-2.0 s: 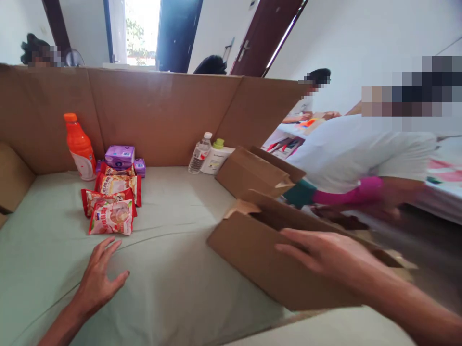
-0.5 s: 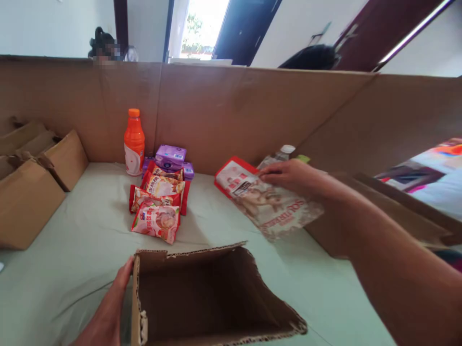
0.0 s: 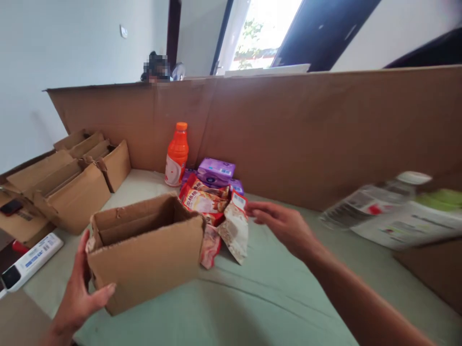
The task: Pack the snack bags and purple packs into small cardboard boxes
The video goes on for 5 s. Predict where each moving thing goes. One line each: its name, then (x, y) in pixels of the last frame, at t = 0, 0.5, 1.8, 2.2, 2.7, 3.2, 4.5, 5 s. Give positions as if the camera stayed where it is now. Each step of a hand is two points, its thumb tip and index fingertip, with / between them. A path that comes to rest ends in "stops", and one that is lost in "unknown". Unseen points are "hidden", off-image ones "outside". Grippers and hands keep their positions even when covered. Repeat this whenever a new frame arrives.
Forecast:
small cardboard box with torn edges: (146, 252) (125, 183) (132, 159) stops
small cardboard box with clear tape: (435, 274) hidden outside outside outside outside (113, 195) (115, 194)
large rice cracker bag: hidden hidden hidden outside outside outside (211, 191) (211, 191)
left hand: (116, 282)/(89, 234) (126, 198)/(98, 184) (190, 239)/(172, 213) outside/(219, 266) outside/(239, 283) outside/(202, 276) (108, 234)/(81, 223) (176, 280)/(176, 252)
right hand: (250, 212)/(241, 210) (253, 255)/(247, 253) outside outside outside outside (223, 282)/(216, 278) (215, 288)/(206, 267)

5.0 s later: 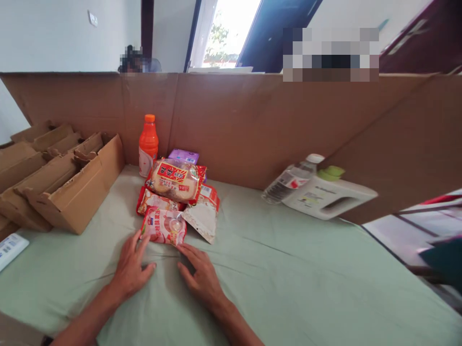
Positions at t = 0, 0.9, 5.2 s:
small cardboard box with clear tape: (83, 189) (83, 189) (182, 284)
large rice cracker bag: (175, 180) (175, 180) (156, 276)
left hand: (148, 262)/(148, 237) (133, 242)/(122, 223) (136, 302)/(127, 254)
right hand: (181, 263)/(174, 247) (180, 257)/(188, 240) (194, 289)/(180, 273)

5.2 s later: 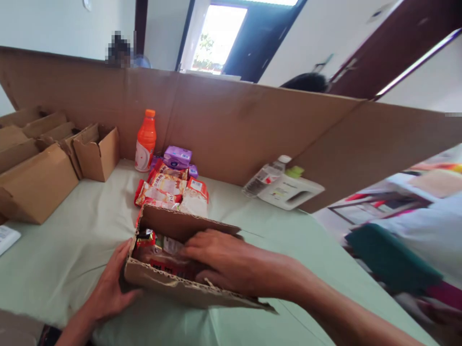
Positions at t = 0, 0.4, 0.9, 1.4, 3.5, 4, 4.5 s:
small cardboard box with torn edges: (97, 152) (97, 152) (97, 152) (97, 152) (97, 152) (102, 154) (108, 181)
small cardboard box with clear tape: (188, 261) (188, 256) (200, 253) (202, 255) (301, 221) stops
large rice cracker bag: (166, 256) (185, 252) (185, 252) hidden hidden hidden hidden
pink snack bag: (159, 201) (159, 201) (159, 201) (159, 201) (159, 201) (156, 211) (173, 224)
left hand: (140, 285)/(131, 242) (139, 265)/(134, 229) (150, 257)/(155, 237) (145, 248)/(160, 228) (144, 222)/(143, 208) (102, 153)/(95, 138) (77, 201)/(76, 206)
right hand: (200, 263)/(185, 253) (252, 333)/(228, 258) (229, 289)/(224, 256) (228, 291)/(217, 259) unknown

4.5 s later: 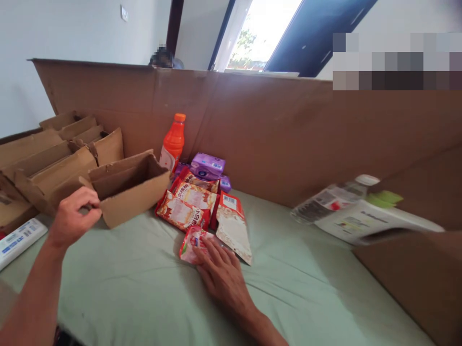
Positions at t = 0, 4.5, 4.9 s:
small cardboard box with torn edges: (130, 187) outside (211, 317)
pink snack bag: (200, 247) hidden (239, 254)
left hand: (97, 207)/(96, 211) (160, 292)/(156, 272) (102, 310)/(109, 286)
right hand: (201, 265)/(192, 248) (252, 316)/(246, 326) (294, 326)/(269, 323)

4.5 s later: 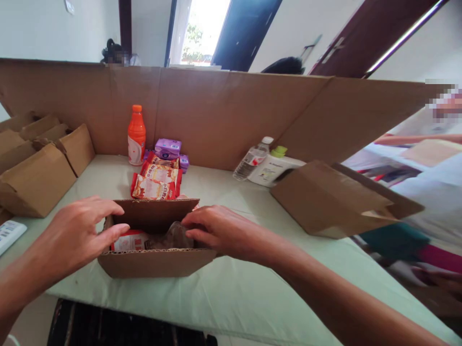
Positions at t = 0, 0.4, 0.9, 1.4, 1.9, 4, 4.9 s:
small cardboard box with torn edges: (155, 240) (159, 236) (157, 234) (154, 216) (158, 229) hidden (307, 220)
pink snack bag: hidden (175, 193) (175, 193) (175, 193) (175, 193) (175, 193) (204, 209)
left hand: (127, 226)/(124, 218) (89, 256)/(91, 236) (108, 276)/(109, 267) (112, 259)/(111, 233) (115, 243)/(111, 218) (114, 215)/(114, 205) unknown
right hand: (191, 231)/(189, 240) (203, 221)/(196, 228) (208, 239)/(194, 229) (216, 223)/(204, 213) (192, 241)/(185, 220) (236, 236)/(233, 218) (208, 225)/(210, 212)

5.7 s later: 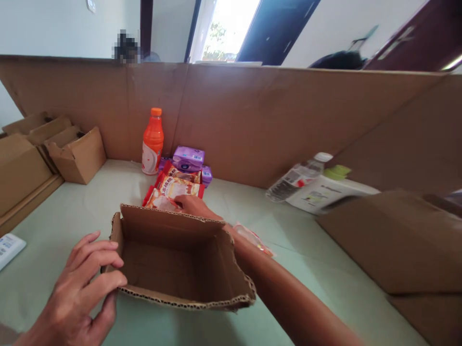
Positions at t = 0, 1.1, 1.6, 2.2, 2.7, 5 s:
small plain cardboard box: (179, 259) (173, 260) (170, 259) (171, 257) (171, 257) hidden
red-edged snack bag: (162, 200) (162, 263) (162, 263) (162, 263) (162, 263) hidden
left hand: (105, 281)/(125, 287) (105, 286)/(113, 281) (112, 280)/(111, 258) (116, 279)/(121, 275) (125, 263)/(114, 225) (167, 275)/(176, 262)
right hand: (175, 210)/(175, 209) (230, 258)/(218, 252) (213, 312)/(207, 272) (233, 300)/(234, 307) (207, 260)/(210, 220) unknown

